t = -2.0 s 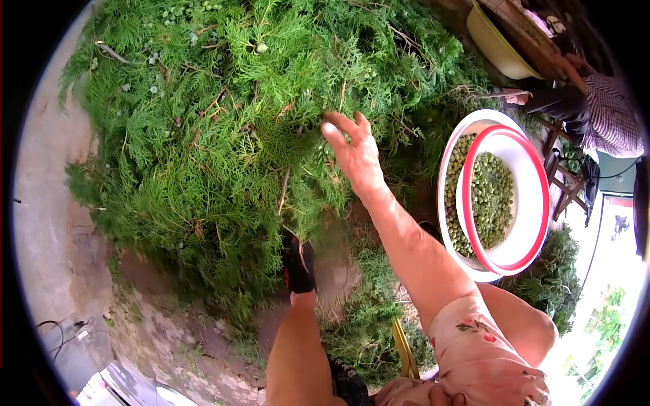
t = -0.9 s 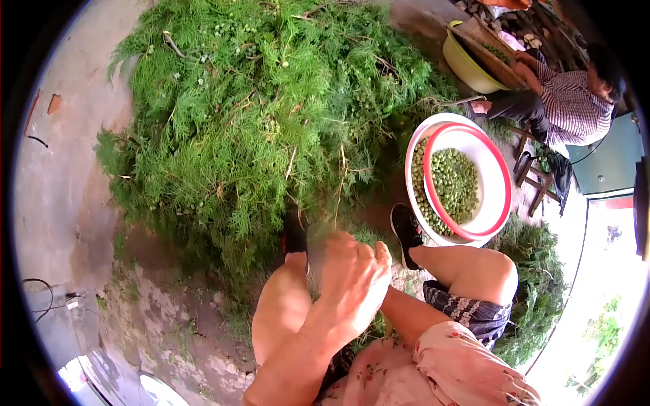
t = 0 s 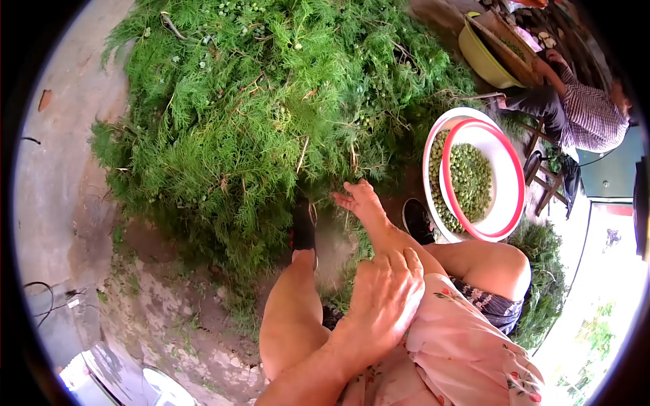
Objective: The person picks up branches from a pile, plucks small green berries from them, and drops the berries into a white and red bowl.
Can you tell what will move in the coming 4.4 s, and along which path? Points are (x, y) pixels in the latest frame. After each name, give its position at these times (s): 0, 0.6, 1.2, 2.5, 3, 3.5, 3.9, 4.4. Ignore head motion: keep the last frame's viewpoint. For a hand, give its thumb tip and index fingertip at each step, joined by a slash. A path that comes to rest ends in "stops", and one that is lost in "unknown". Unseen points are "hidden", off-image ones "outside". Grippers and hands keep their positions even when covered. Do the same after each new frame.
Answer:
green cypress branch: (353, 162) (389, 185) (411, 348) (438, 361) (459, 344) (462, 318) (440, 326) (424, 325)
left hand: (395, 282)/(404, 251) (385, 268)/(382, 246) outside/(391, 391) (390, 390)/(379, 361) (441, 383)/(440, 371) (430, 363)/(442, 357) (448, 346)/(439, 342) (427, 342)/(425, 340)
right hand: (347, 181)/(354, 184) (385, 201)/(386, 210) (416, 339)/(431, 332) (519, 310)/(519, 294) (461, 356)/(433, 345) (445, 339)/(442, 331) (431, 353)/(423, 347) (477, 318)/(482, 313)

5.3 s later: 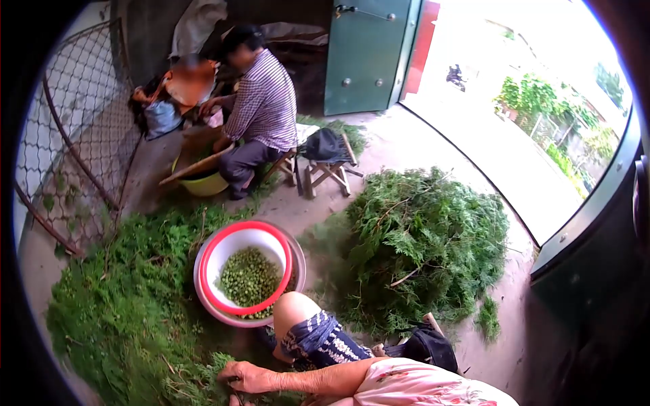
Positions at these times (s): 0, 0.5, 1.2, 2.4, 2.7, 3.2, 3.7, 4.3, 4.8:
green cypress branch: (208, 378) (209, 379) (210, 381) (219, 400) (223, 397) (221, 398) (219, 402) (228, 396) (226, 403)

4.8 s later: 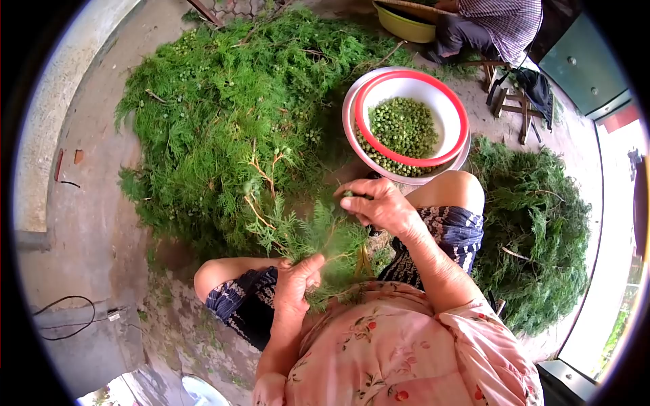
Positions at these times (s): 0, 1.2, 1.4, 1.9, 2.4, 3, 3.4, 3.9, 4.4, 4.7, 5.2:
green cypress branch: (310, 231) (283, 224) (278, 227) (295, 220) (312, 222) (308, 225) (289, 220) (301, 231) (265, 203) (253, 196) (263, 196)
left hand: (319, 258)/(307, 261) (280, 236)/(285, 245) (299, 240)/(297, 243) (317, 250)/(315, 248) (315, 265)/(310, 258) (286, 258)/(282, 259) (244, 233)/(241, 227) (240, 216)/(240, 214) (197, 220)/(196, 214) (197, 222)/(195, 221) (202, 221)/(200, 215)
right hand: (344, 202)/(339, 195) (454, 106)/(448, 106) (426, 116)/(415, 115) (320, 188)/(315, 178) (405, 118)/(410, 98) (332, 202)/(331, 195) (317, 248)/(325, 245) (319, 270)/(333, 285) (377, 204)/(377, 201) (418, 95)/(423, 83) (298, 189)/(286, 149)

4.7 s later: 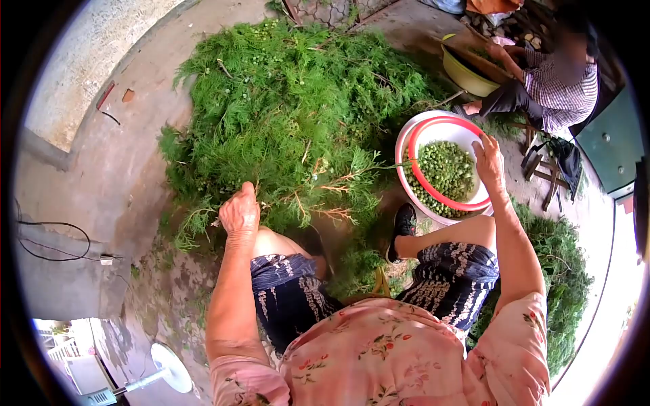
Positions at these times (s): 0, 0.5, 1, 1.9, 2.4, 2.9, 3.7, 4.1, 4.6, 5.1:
green cypress branch: (310, 191) (318, 194) (313, 210) (319, 214) (330, 209) (342, 227) (334, 230) (325, 225) (309, 226) (274, 160)
small cypress sprig: hidden hidden hidden hidden hidden hidden hidden hidden (381, 205) (378, 168)
left hand: (246, 197)/(245, 196) (252, 198)/(252, 192) (249, 196)/(250, 193) (251, 203)/(256, 192) (267, 203)/(266, 194) (280, 201)/(280, 200) (282, 204)/(281, 206) (281, 205)/(278, 208) (250, 205)/(248, 203) (312, 175)/(307, 183)
right hand: (475, 144)/(480, 136) (367, 194)/(368, 157) (355, 232)/(362, 229) (461, 222)/(458, 213) (496, 159)/(495, 150) (372, 193)/(372, 189) (350, 219)/(350, 239) (349, 248)/(352, 242) (414, 220)/(415, 211) (387, 194)/(387, 200)

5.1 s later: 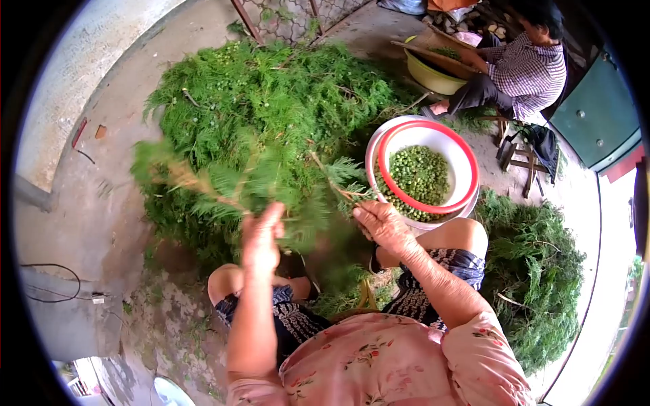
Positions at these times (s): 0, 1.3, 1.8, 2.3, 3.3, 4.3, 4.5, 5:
green cypress branch: (239, 193) (258, 227) (264, 235) (280, 225) (268, 246) (245, 265) (242, 261) (268, 244)
left hand: (277, 203)/(274, 211) (289, 224)/(288, 231) (267, 217)/(279, 231) (275, 219)/(295, 229) (269, 242)/(273, 252) (249, 246)/(255, 246) (260, 244)/(263, 241) (314, 249)/(312, 239)
right hand: (355, 213)/(356, 218) (330, 243)/(323, 250) (433, 168)/(427, 171) (428, 169)/(422, 164) (384, 199)/(379, 185) (422, 171)/(426, 154) (355, 223)/(352, 215) (312, 273)/(326, 267)

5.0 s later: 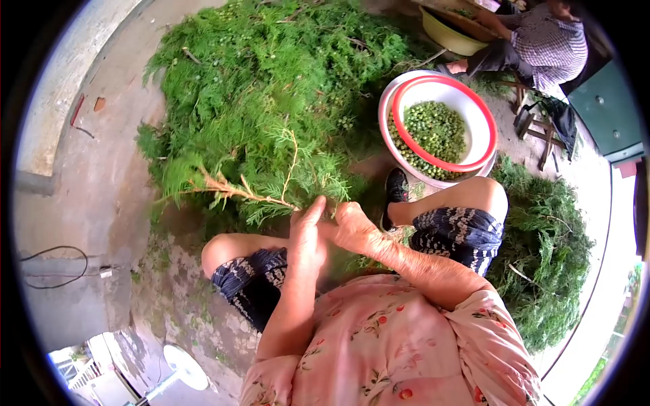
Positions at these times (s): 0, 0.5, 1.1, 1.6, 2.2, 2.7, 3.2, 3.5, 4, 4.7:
green cypress branch: (272, 195) (533, 170) hidden hidden hidden hidden hidden hidden hidden hidden
left hand: (323, 201)/(320, 189) (229, 200)/(233, 193) (210, 170)/(213, 164) (239, 117)/(241, 117) (224, 115)/(230, 111) (233, 111)/(240, 107) (238, 108)/(244, 105) (238, 106)/(244, 104) (244, 107)/(251, 104) (246, 106)/(252, 102)
right hand: (320, 227)/(335, 221) (544, 164)/(540, 164) (439, 125)/(439, 117) (352, 173)/(351, 174) (344, 200)/(348, 194) (342, 209)/(343, 206) (319, 204)/(319, 203) (331, 213)/(330, 208) (345, 215)/(348, 214) (341, 181)/(340, 177)

